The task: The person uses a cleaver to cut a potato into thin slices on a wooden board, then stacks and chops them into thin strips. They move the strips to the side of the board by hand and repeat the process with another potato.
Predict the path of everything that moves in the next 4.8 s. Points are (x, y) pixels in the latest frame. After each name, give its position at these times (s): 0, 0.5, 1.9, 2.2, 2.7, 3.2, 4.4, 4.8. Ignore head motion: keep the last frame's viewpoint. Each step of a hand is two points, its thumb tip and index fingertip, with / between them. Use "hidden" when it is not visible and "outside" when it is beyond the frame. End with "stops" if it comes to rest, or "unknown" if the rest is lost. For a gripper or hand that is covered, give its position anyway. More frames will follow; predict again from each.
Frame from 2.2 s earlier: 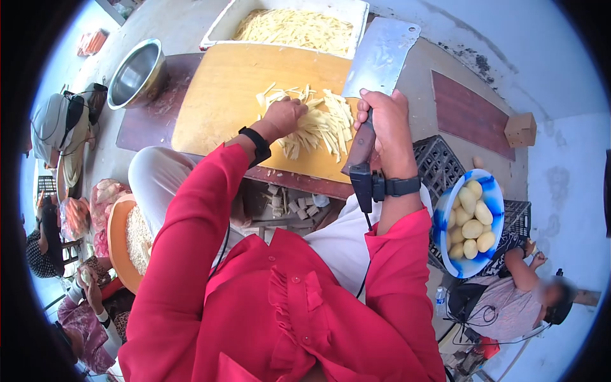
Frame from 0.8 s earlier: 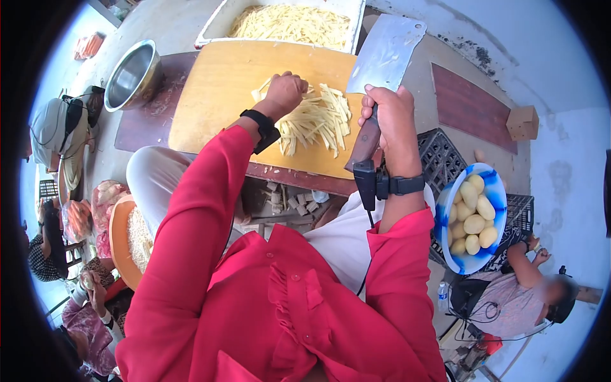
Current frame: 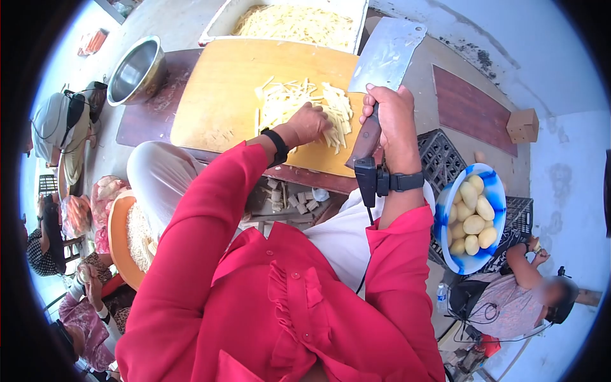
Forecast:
steel cleaver: (384, 69) (384, 69) (267, 124) (253, 121) (247, 128) (245, 127) (257, 126) (252, 124)
left hand: (319, 134)/(320, 131) (318, 106)/(314, 106) (237, 123)/(234, 127) (237, 118)/(236, 121) (237, 120)/(238, 122) (238, 121)/(236, 123) (233, 111)/(231, 116) (233, 118)/(226, 120)
right hand: (369, 85)/(371, 85) (370, 85)/(373, 85) (278, 151)/(282, 151) (264, 149)/(270, 146) (258, 155)/(265, 154) (260, 154)/(264, 160) (266, 148)/(270, 149) (262, 147)/(268, 147)

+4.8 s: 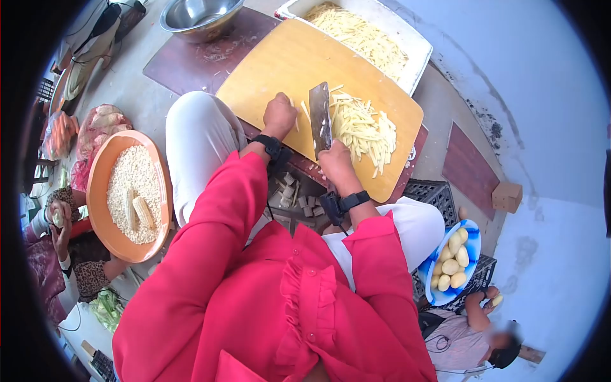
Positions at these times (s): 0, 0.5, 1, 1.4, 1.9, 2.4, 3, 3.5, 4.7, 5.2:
steel cleaver: (321, 124) (324, 123) (332, 123) (340, 128) (337, 125) (378, 131) (377, 135) (385, 132) (388, 163) (402, 146)
pile of potato strips: (361, 127) (361, 127) (361, 127) (361, 127) (361, 127) (361, 127) (361, 127) (361, 127) (358, 127) (348, 111)
thick potato sliver: (294, 112) (308, 115) (315, 114) (315, 116) (317, 116) hidden hidden hidden hidden hidden
left hand: (295, 107)/(286, 106) (306, 110)/(303, 109) (312, 109)/(310, 108) (310, 109)/(311, 113) (312, 104)/(308, 106) (355, 94)/(373, 107) (369, 104)/(387, 116) (356, 107)/(354, 107) (345, 159)/(343, 126) (322, 107)/(323, 89)
right hand: (324, 151)/(326, 152) (329, 150)/(331, 150) (335, 152)/(338, 152) (340, 158)/(340, 158) (339, 154)/(341, 154) (372, 156)/(375, 154) (369, 157)/(370, 156) (377, 148)/(377, 150) (376, 179)/(376, 178) (391, 164)/(392, 163)

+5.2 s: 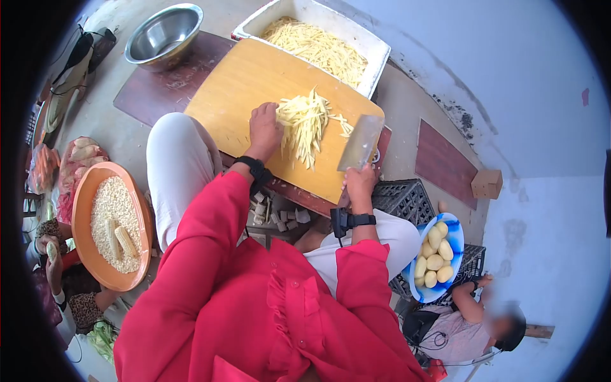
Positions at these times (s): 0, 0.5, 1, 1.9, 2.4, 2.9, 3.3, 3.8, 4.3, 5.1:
steel cleaver: (360, 149) (335, 143) (318, 187) (342, 104) (314, 165) (308, 121) (295, 121) (314, 122) (297, 122) (290, 134)
pile of potato strips: (305, 122) (302, 124) (304, 122) (302, 94) (303, 93) (306, 85) stops
left hand: (278, 121)/(276, 104) (281, 115)/(267, 97) (260, 118)/(252, 106) (264, 118)/(255, 105) (258, 116)/(252, 105) (254, 117)/(251, 105) stops
right hand: (350, 168)/(352, 167) (336, 168)/(341, 164) (345, 187)/(347, 186) (359, 117)/(363, 115) (334, 166)/(338, 166) (328, 130)/(332, 130) (313, 137)/(318, 140) (310, 148)/(318, 146) (299, 150)/(308, 146) (303, 162)/(310, 155)

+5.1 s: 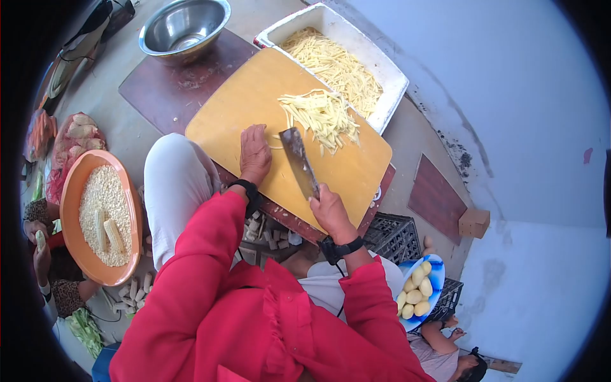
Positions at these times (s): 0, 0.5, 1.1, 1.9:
steel cleaver: (302, 168) (300, 131) (306, 133) (327, 111)
pile of potato strips: (323, 117) (327, 115) (330, 113) (335, 117)
right hand: (311, 199)/(319, 192) (311, 156)/(317, 152) (319, 161)/(326, 155) (326, 135)/(331, 132)

